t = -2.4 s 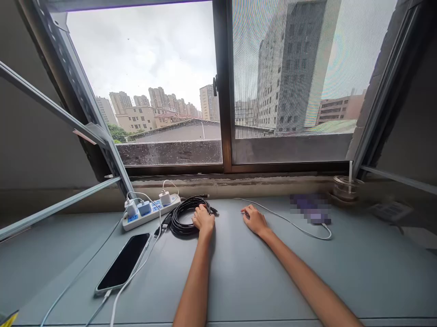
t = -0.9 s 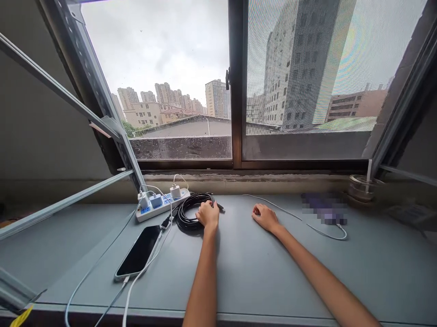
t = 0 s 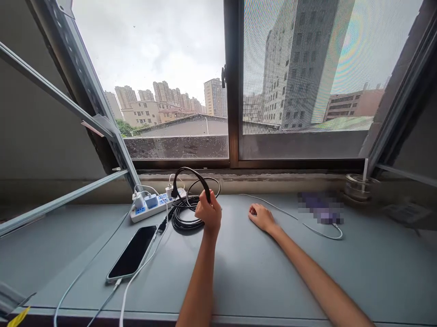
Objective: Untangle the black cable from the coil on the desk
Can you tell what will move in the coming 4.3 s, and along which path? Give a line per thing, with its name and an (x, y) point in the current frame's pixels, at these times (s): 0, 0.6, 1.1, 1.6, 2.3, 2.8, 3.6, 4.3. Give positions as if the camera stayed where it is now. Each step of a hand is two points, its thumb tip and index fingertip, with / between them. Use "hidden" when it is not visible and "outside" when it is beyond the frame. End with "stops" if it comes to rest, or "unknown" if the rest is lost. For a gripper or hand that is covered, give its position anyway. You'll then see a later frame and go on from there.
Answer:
short black cable: (196, 186) (206, 205) (208, 208) (211, 210) (217, 205) (259, 203) (255, 229) (251, 225)
left hand: (206, 193)/(207, 191) (229, 199)/(227, 204) (192, 209)/(185, 204) (203, 196)/(206, 190) (204, 193)/(204, 188) (254, 209)/(261, 204) (244, 206)/(237, 208) (238, 198)/(235, 201)
right hand: (247, 213)/(251, 213) (247, 213)/(251, 214) (247, 213)/(251, 214) (247, 213)/(251, 214) (247, 212)/(250, 214) (265, 191)/(255, 201) (255, 203)/(252, 202) (252, 204)/(252, 203)

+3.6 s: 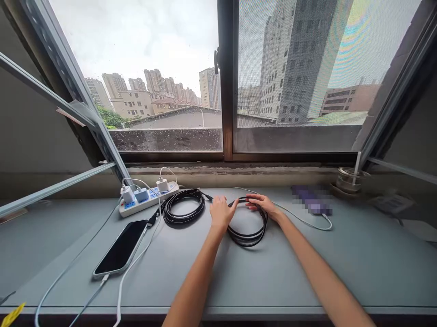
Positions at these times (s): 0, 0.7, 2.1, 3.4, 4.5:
short black cable: (247, 223) (244, 218) (237, 198) (235, 196) (235, 160)
left hand: (236, 200)/(230, 202) (230, 192)/(227, 195) (222, 181)/(221, 192) (230, 181)/(229, 180) (207, 134)/(204, 130)
right hand: (248, 197)/(245, 196) (244, 198)/(245, 197) (269, 177)/(267, 185) (259, 178)/(258, 191) (317, 132)/(316, 137)

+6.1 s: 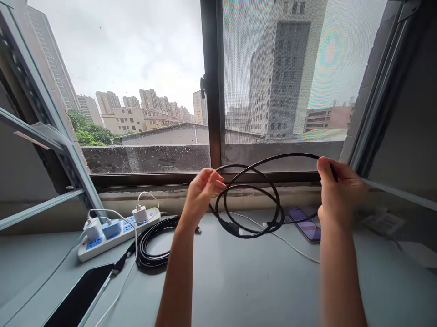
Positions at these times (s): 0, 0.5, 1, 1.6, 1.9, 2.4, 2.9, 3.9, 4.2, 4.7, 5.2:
short black cable: (251, 197) (251, 190) (252, 199) (221, 198) (231, 210) (208, 212) (218, 209) (246, 227) (234, 233) (221, 190) (228, 192)
left hand: (220, 172)/(218, 178) (153, 172)/(152, 175) (211, 172)/(210, 173) (176, 174)/(170, 182) (180, 169)/(175, 187) (128, 175)/(133, 204) (91, 182)/(99, 210) (237, 210)/(217, 220) (226, 185)/(225, 197) (182, 169)/(184, 171) (196, 174)/(198, 176)
right hand: (319, 160)/(321, 161) (364, 171)/(364, 176) (318, 165)/(316, 167) (298, 178)/(289, 172) (256, 200)/(250, 184) (244, 315)/(223, 248) (271, 220)/(258, 229) (273, 199)/(248, 211) (276, 238)/(265, 254) (279, 197)/(287, 198) (282, 176)/(283, 182)

